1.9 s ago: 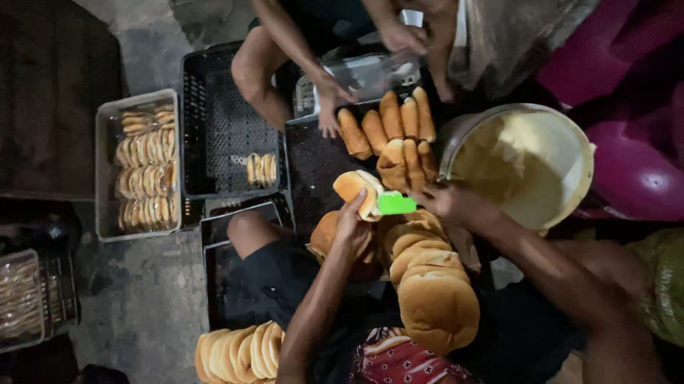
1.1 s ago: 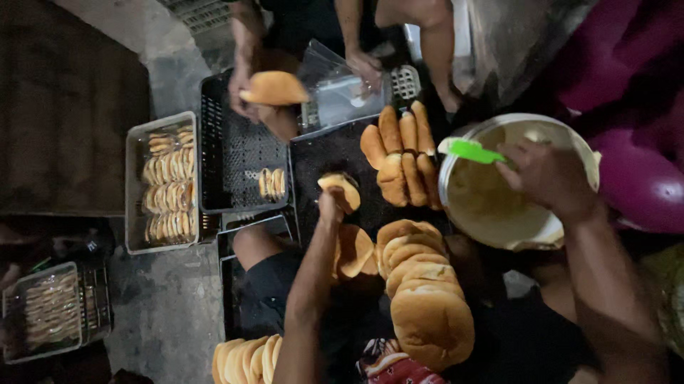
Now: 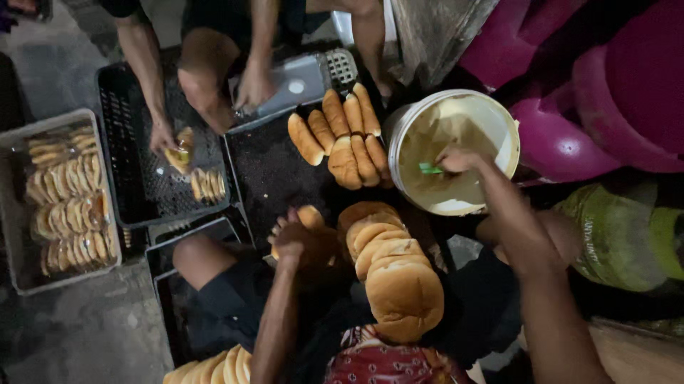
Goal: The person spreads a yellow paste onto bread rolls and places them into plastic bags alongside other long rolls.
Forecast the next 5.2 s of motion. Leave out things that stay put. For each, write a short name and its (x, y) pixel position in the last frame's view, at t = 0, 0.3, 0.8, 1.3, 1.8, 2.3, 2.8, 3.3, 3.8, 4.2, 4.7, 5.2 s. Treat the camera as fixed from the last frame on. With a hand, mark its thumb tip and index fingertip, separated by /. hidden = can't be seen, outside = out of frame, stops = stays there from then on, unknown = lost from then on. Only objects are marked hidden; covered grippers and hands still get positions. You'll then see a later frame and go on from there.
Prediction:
green plastic spatula: (430, 169) (406, 178) (339, 212) (354, 189) (388, 161) (433, 149) (426, 161) (418, 173) (332, 214) (336, 196) (366, 156) (384, 143)
round bread roll: (301, 229) (301, 218) (310, 209) (298, 193) (288, 188) (290, 146) (299, 140) stops
round bread roll: hidden hidden (308, 261) (308, 261) (308, 261) (308, 261) (300, 240) (304, 227) (309, 229) (292, 202) (280, 177) (276, 178)
left hand: (320, 233)/(289, 209) (296, 200)/(303, 197) (296, 192)/(312, 196) (289, 193)/(297, 185) (293, 192)/(290, 181) (305, 183)/(300, 175) (336, 252)/(318, 239) (306, 202)/(308, 202) (285, 196)/(315, 198) (307, 199)/(316, 193) (291, 188)/(282, 175) (278, 163)/(281, 162)
right hand: (438, 168)/(439, 171) (430, 181)/(430, 178) (364, 206)/(352, 198) (384, 183)/(377, 176) (419, 169)/(410, 148) (455, 166)/(453, 157) (424, 176)/(425, 173) (443, 177)/(436, 172) (361, 215)/(340, 199) (364, 193)/(347, 184) (396, 164)/(389, 149) (416, 154)/(406, 135)

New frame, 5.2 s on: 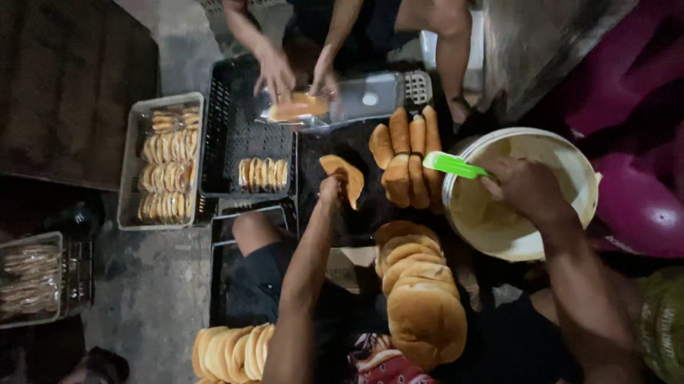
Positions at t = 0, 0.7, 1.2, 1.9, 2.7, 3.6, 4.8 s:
green plastic spatula: (454, 165) (529, 177) (488, 190) (416, 211) (425, 209) (462, 170) hidden
round bread roll: (344, 178) (230, 174) stops
round bread roll: (426, 323) (452, 326) (453, 310) (393, 237) (354, 205) (342, 175) (290, 146)
round bread roll: hidden hidden hidden (429, 315) (429, 315) (429, 315) (458, 294)
left hand: (348, 167)/(351, 167) (460, 338)/(447, 303) (459, 352)/(445, 270) (372, 207)/(399, 211) (359, 199)/(363, 193) (346, 168)/(339, 168) (456, 333)/(441, 269)
right hand: (484, 181)/(478, 161) (530, 188)/(534, 179) (500, 212)/(501, 207) (441, 218)/(434, 207) (453, 211)/(440, 192) (489, 185)/(482, 167) (509, 232)/(506, 227)

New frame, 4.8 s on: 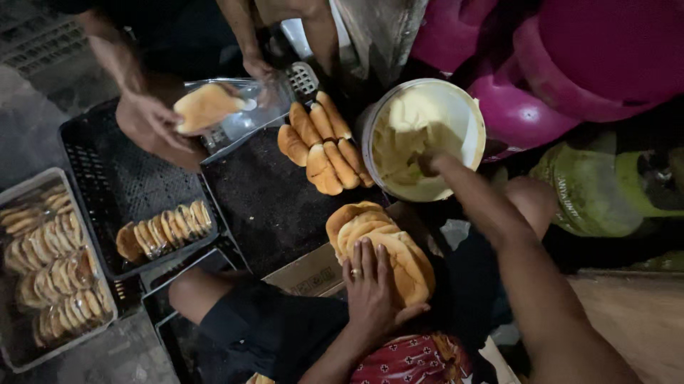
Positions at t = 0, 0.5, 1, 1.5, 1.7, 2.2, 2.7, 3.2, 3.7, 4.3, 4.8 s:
green plastic spatula: hidden (380, 165) (324, 231) (336, 228) (345, 178) (357, 157) (382, 142) (396, 153) (409, 162) (326, 218) (320, 211)
round bread roll: (401, 272) (310, 243) (285, 252) (266, 246) (261, 228) (265, 213) (249, 158) (239, 95) (239, 95) (239, 95) hidden
round bread roll: hidden (387, 288) (387, 288) (387, 288) (387, 288) (387, 288) (387, 288) (409, 284) (400, 262) (314, 251) (292, 230)
left hand: (417, 294)/(379, 244) (327, 230)/(325, 216) (278, 220)/(298, 212) (284, 224)/(289, 212) (261, 223)/(263, 213) (275, 213)/(270, 204) (252, 172)/(257, 177) (418, 307)/(392, 275) (416, 283)/(398, 245) (266, 242)/(306, 221) (283, 232)/(297, 218)
right hand: (423, 174)/(419, 169) (411, 169)/(401, 165) (348, 215)/(331, 209) (362, 213)/(347, 205) (377, 182)/(364, 168) (389, 160)/(376, 143) (410, 148)/(403, 135) (406, 165)/(406, 167) (427, 156)/(422, 159) (353, 212)/(338, 204) (345, 205)/(330, 196)

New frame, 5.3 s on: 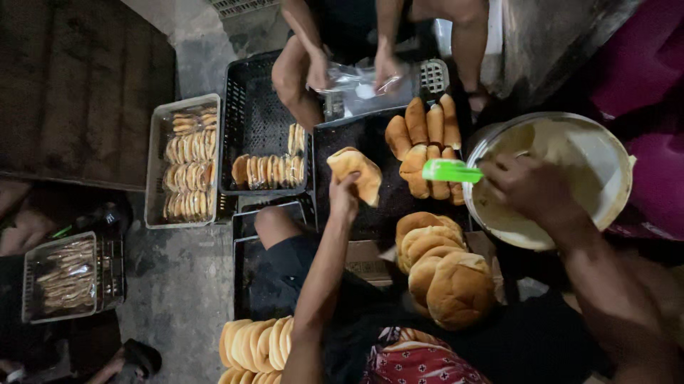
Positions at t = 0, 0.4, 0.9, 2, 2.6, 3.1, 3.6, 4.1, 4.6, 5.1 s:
green plastic spatula: (452, 172) (466, 161) (474, 151) hidden (513, 210) (471, 204) (409, 231) (408, 241) (495, 244) (513, 226)
round bread roll: (357, 173) (352, 185) (362, 155) (400, 133) stops
round bread roll: (461, 289) (461, 289) (461, 289) (462, 300) (442, 288) (385, 225) (367, 226) (367, 215) (370, 192) (391, 181)
left hand: (352, 174)/(357, 166) (357, 183)/(357, 179) (366, 146)/(358, 155) (439, 303)/(446, 276) (456, 304)/(448, 257) (374, 203)/(398, 203) (375, 199)/(395, 203) (384, 213)/(390, 208) (355, 187)/(368, 177) (386, 189)/(388, 172)
right hand: (487, 183)/(482, 167) (498, 173)/(505, 164) (505, 167)/(509, 153) (535, 200)/(536, 195) (540, 211)/(528, 204) (490, 218)/(485, 208) (438, 238)/(422, 220) (433, 259)/(423, 236) (495, 260)/(500, 245) (506, 242)/(505, 232)

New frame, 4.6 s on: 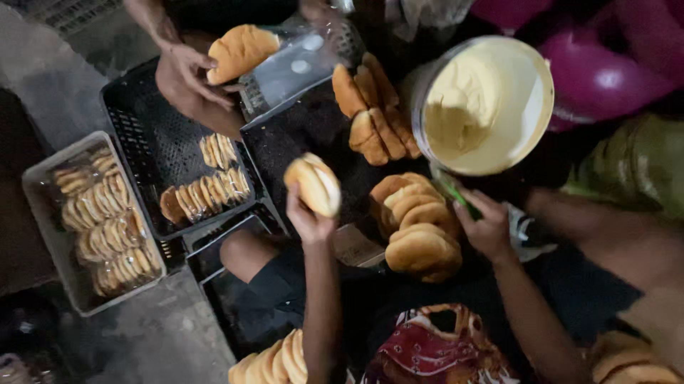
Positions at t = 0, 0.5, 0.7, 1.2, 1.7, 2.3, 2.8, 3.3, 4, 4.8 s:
green plastic spatula: (451, 189) (461, 164) (459, 167) (453, 175) (459, 160) (490, 121) (469, 132) (447, 143) (389, 204) (472, 166)
round bread roll: (313, 185) (333, 159) (323, 154) (341, 101) (260, 35) stops
round bread roll: (423, 254) (423, 254) (423, 254) (423, 254) (421, 255) (427, 223) (417, 221) (369, 200) (341, 188) (317, 135)
left hand: (296, 183)/(306, 166) (330, 167)/(325, 150) (323, 164)/(320, 148) (345, 132)/(338, 122) (421, 264)/(406, 234) (444, 255)/(414, 195) (412, 245)/(396, 190) (337, 182)/(370, 177) (347, 179)/(358, 171) (321, 141)/(312, 134)
right hand: (456, 203)/(456, 188) (460, 182)/(456, 172) (459, 187)/(454, 178) (450, 179)/(446, 172) (459, 181)/(454, 176) (500, 150)/(502, 138) (430, 121)/(428, 118) (465, 156)/(459, 152) (419, 203)/(400, 187) (472, 172)/(475, 161)

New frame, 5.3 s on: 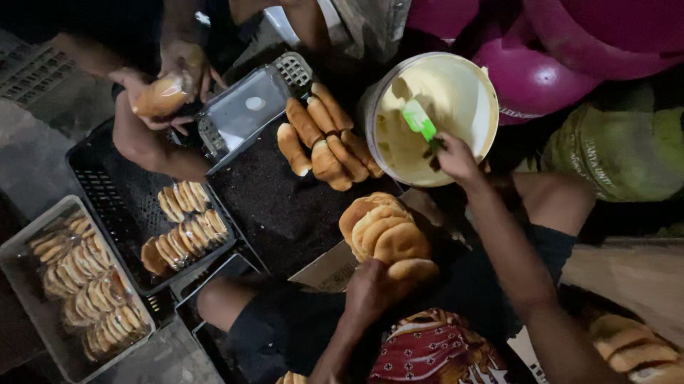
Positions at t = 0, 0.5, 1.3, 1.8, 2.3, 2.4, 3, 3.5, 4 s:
green plastic spatula: (421, 122) (385, 111) (346, 215) (387, 179) (418, 135) (413, 126) (402, 144) (356, 230) (363, 233)
round bread roll: (409, 275) (384, 228) (315, 222) (273, 203) (258, 163) (266, 156) (266, 169) stops
round bread roll: hidden hidden (393, 255) (393, 255) (393, 255) (393, 255) (396, 263) (328, 243) (304, 231)
left hand: (400, 282)/(380, 265) (410, 262)/(370, 209) (305, 208)/(324, 202) (285, 201)/(272, 195) (276, 170)/(258, 166) (291, 173)/(272, 165) (414, 266)/(417, 232) (310, 222)/(340, 214) (310, 220)/(320, 210)
right hand: (433, 144)/(430, 141) (392, 121)/(388, 122) (381, 215)/(352, 199) (415, 191)/(402, 176) (436, 153)/(435, 141) (428, 145)/(425, 135) (414, 147)/(408, 147) (383, 226)/(364, 215) (391, 229)/(370, 219)

